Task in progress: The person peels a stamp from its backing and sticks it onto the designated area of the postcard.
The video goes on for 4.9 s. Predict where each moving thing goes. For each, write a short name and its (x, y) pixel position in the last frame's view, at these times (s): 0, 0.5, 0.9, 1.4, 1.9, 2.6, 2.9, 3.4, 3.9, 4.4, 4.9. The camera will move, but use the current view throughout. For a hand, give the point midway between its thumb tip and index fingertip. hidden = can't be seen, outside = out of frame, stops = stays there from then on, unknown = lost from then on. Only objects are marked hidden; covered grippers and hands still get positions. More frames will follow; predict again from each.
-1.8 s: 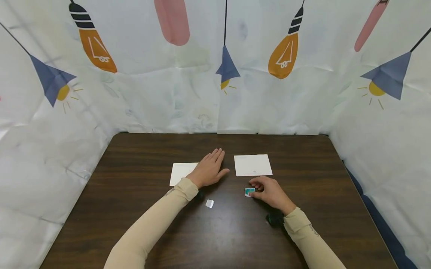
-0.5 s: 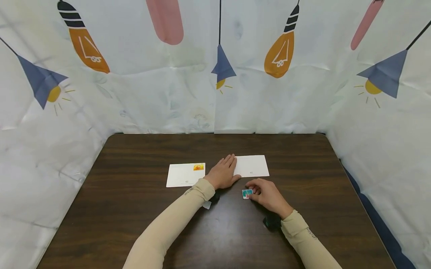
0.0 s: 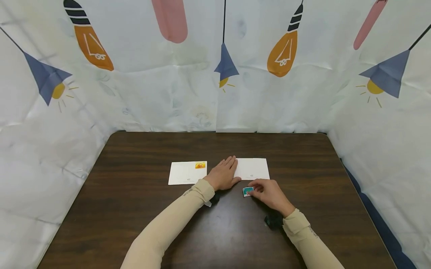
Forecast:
teal postage stamp: (248, 191) (249, 190) (249, 189) (251, 185) (251, 182) (248, 185) (248, 186) (249, 187) (248, 186) (249, 187) (247, 184)
left hand: (233, 171) (231, 174) (230, 176) (230, 176) (233, 175) (239, 185) (239, 189) (240, 192) (238, 192) (238, 192) (237, 188)
right hand: (243, 192) (243, 189) (243, 188) (246, 185) (246, 182) (243, 183) (242, 184) (242, 185) (242, 184) (244, 180) (246, 182)

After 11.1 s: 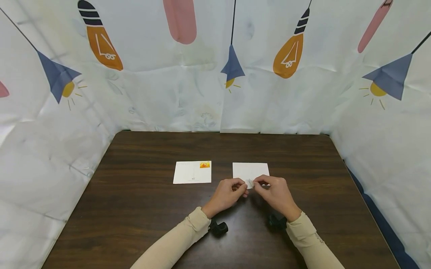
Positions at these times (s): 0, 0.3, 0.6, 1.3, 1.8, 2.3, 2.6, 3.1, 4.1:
white stamp backing paper: (251, 183) (252, 183) (253, 182) (257, 179) (259, 179) (259, 182) (259, 186) (257, 193) (257, 197)
right hand: (248, 185) (250, 184) (252, 183) (257, 179) (258, 181) (258, 184) (257, 188) (255, 194) (256, 193)

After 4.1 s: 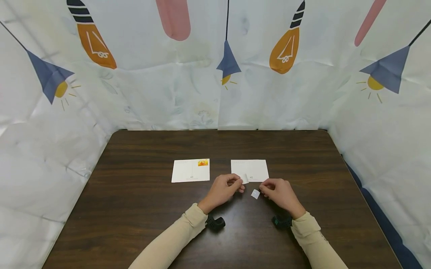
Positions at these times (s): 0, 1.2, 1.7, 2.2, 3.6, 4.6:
teal postage stamp: (244, 179) (249, 181) (249, 182) (249, 184) (259, 167) (260, 159)
left hand: (238, 185) (240, 187) (239, 188) (239, 190) (235, 174) (234, 175)
right hand: (254, 190) (250, 184) (248, 185) (250, 187) (259, 166) (260, 159)

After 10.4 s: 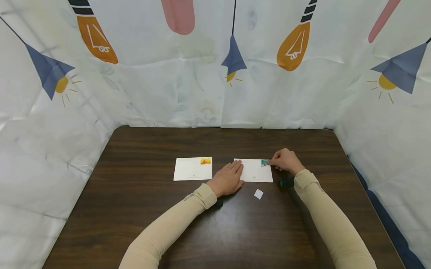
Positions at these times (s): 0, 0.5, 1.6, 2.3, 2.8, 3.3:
right hand: (266, 165) (263, 160) (250, 175) (254, 175) (258, 178) unknown

